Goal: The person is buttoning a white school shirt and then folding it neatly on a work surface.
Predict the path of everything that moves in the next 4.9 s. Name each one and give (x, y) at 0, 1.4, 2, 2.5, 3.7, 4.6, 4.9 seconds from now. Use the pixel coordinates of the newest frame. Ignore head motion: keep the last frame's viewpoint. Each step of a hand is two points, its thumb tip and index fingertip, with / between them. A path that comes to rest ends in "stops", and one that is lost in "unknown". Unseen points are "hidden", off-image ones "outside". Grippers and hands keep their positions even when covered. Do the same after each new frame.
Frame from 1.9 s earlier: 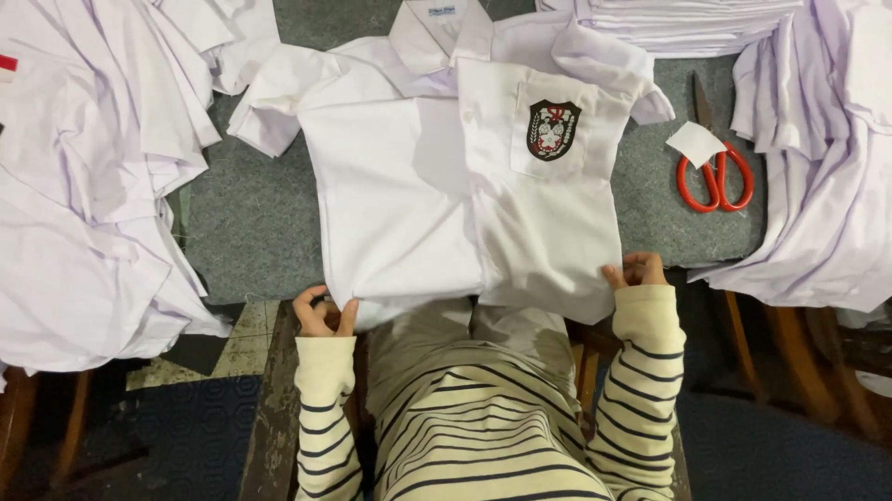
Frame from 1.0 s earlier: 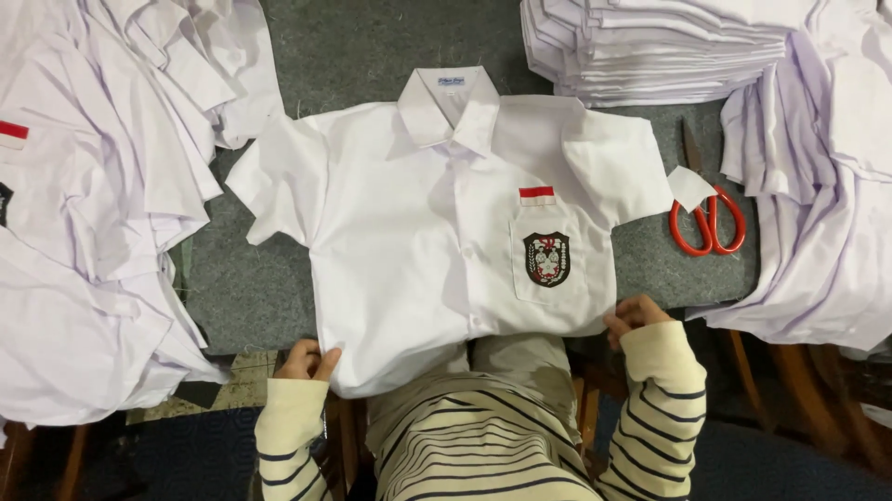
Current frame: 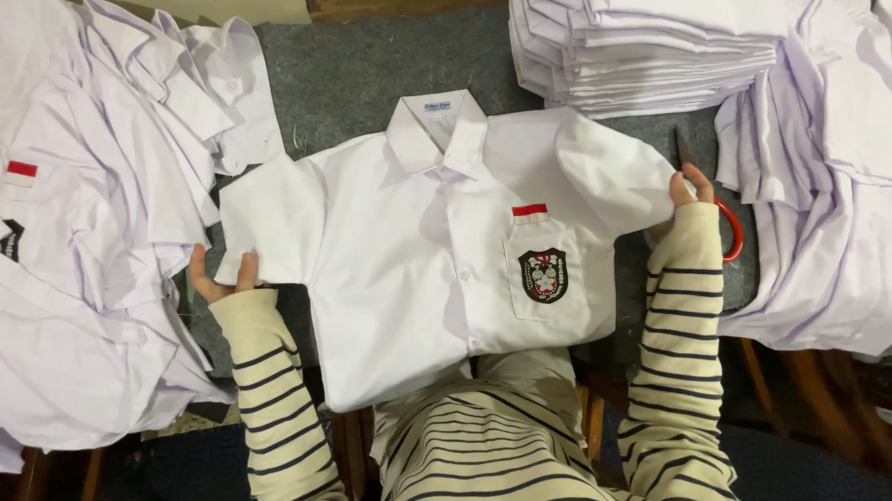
left hand: (248, 252)/(196, 247) (353, 231)/(332, 192) (465, 350)/(466, 295) (321, 368)/(306, 361) (337, 330)/(316, 326) (449, 177)/(436, 180) (447, 181)/(433, 177)
right hand: (680, 182)/(687, 176) (565, 181)/(573, 145) (469, 359)/(465, 292) (621, 316)/(633, 325) (618, 332)/(629, 330) (477, 361)/(480, 356) (476, 366)/(476, 357)

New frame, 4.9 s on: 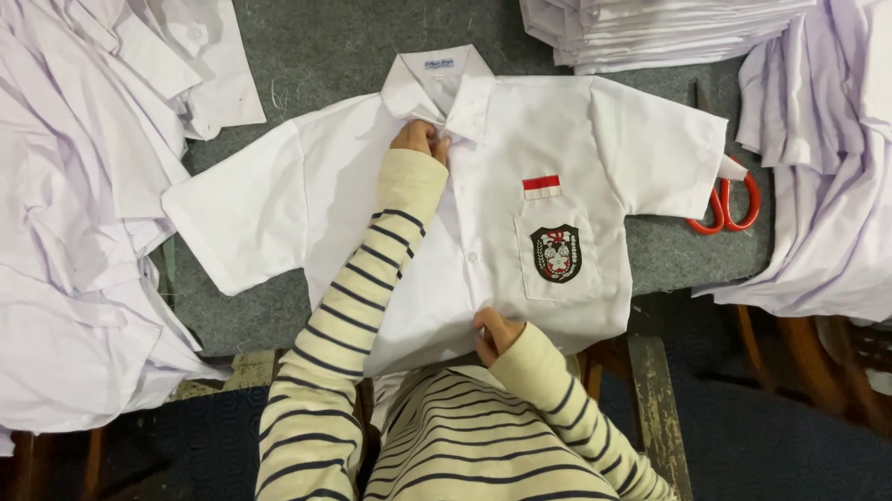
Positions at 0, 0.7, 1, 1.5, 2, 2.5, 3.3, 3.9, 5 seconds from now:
left hand: (448, 142)/(432, 137) (495, 228)/(498, 178) (498, 227)/(506, 183) (427, 148)/(436, 122) (429, 181)/(439, 139) (429, 184)/(443, 148) (422, 125)/(395, 105) (377, 103)/(371, 95) (377, 83)/(376, 87)
right hand: (480, 339)/(480, 331) (495, 145)/(498, 108) (494, 126)/(500, 91) (473, 122)/(468, 85) (439, 127)/(444, 116) (442, 136)/(448, 125) (428, 103)/(436, 93) (408, 92)/(425, 85) (409, 71)/(414, 66)

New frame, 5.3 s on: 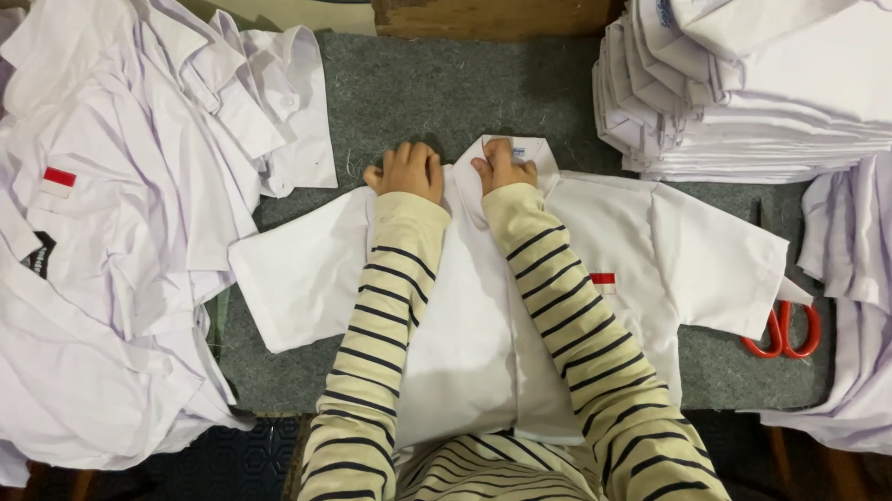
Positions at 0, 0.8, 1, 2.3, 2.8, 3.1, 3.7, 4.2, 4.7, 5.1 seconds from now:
left hand: (434, 159)/(430, 162) (476, 230)/(452, 186) (480, 225)/(456, 186) (495, 222)/(459, 167) (493, 222)/(465, 173) (496, 219)/(466, 175) (464, 202)/(443, 163) (426, 199)/(393, 169) (423, 182)/(417, 175) (518, 205)/(500, 201)
right hand: (474, 160)/(489, 156) (481, 179)/(480, 155) (478, 176)/(479, 156) (482, 170)/(480, 159) (503, 161)/(491, 152) (512, 214)/(508, 202) (502, 209)/(504, 196) (503, 166)/(509, 147) (545, 201)/(554, 173) (532, 219)/(536, 185)

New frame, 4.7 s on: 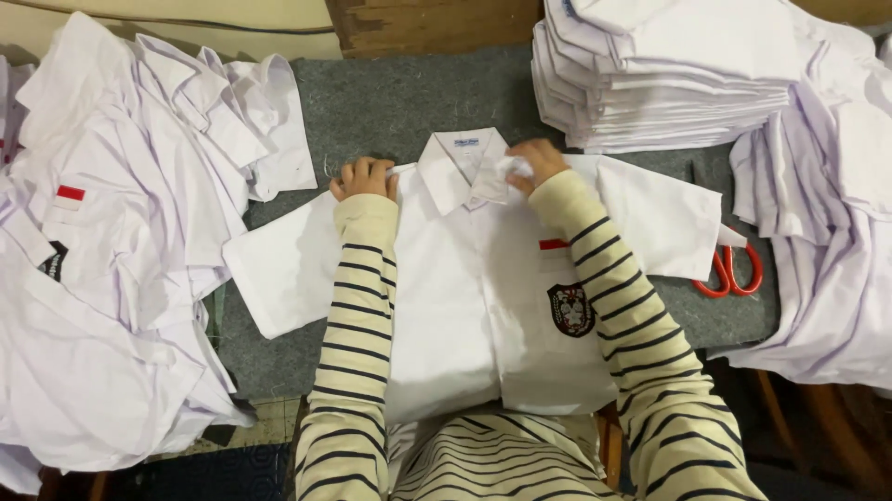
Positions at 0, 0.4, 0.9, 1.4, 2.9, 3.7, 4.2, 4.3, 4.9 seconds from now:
white short-sleeved school shirt with pocket badge: (485, 281) (481, 278) (482, 276) (481, 281) (434, 180) (435, 240) (437, 294) (440, 294) (433, 281)
left hand: (395, 176)/(390, 170) (483, 188)/(467, 188) (462, 188)/(455, 178) (381, 179)/(366, 172) (156, 71)/(205, 39) (312, 363)/(300, 381) (229, 422)/(223, 428) (230, 419)/(221, 429) (260, 325)/(244, 328)
right hand: (504, 177)/(508, 152) (496, 196)/(495, 166) (509, 178)/(516, 136) (559, 172)/(572, 156) (585, 403)/(576, 401) (684, 239)/(697, 233) (674, 343)/(696, 303) (675, 359)/(689, 329) (585, 205)/(603, 198)

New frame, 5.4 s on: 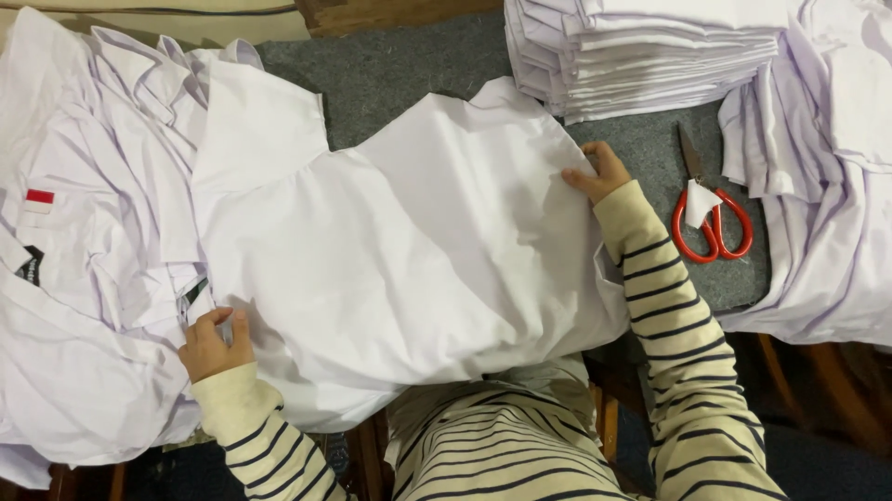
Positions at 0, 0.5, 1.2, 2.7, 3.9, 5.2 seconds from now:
white short-sleeved school shirt with pocket badge: (415, 257) (426, 256) (423, 250) (441, 232) (449, 240) (456, 235)
left hand: (236, 318)/(229, 315) (204, 261)/(197, 258) (197, 202)/(184, 206) (224, 231)/(202, 213) (249, 313)/(234, 313) (268, 179)/(251, 171)
right hand: (565, 173)/(580, 160) (591, 165)/(600, 153) (615, 142)/(632, 134) (682, 181)/(704, 157) (674, 224)/(691, 219) (624, 141)/(644, 121)

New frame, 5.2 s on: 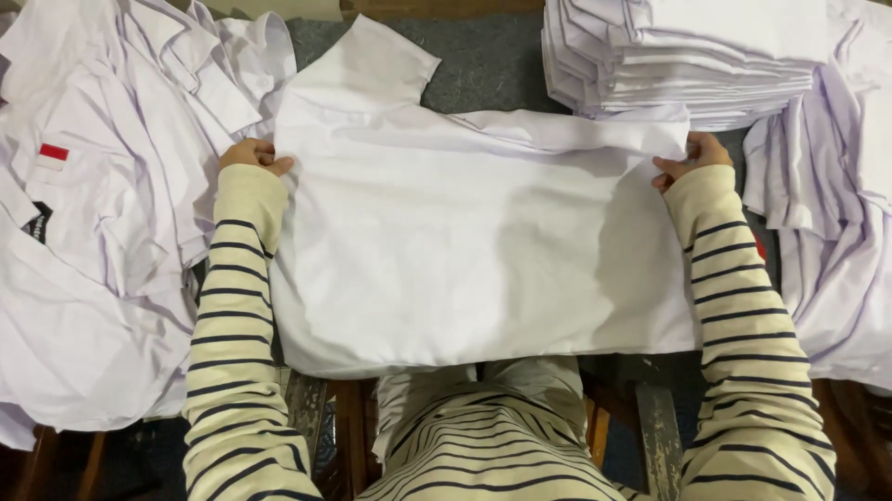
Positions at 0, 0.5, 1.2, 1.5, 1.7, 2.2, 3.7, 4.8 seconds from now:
left hand: (291, 161)/(274, 151) (282, 147)/(270, 150) (293, 132)/(279, 125) (297, 116)/(284, 121) (277, 101)/(273, 103) (256, 223)/(244, 226) (277, 305)/(260, 299) (356, 284)/(326, 250)
right hand: (653, 161)/(675, 143) (678, 147)/(687, 143) (681, 119)/(696, 108) (688, 116)/(686, 123) (716, 100)/(715, 96) (713, 228)/(734, 214) (699, 281)/(727, 263) (609, 284)/(599, 267)

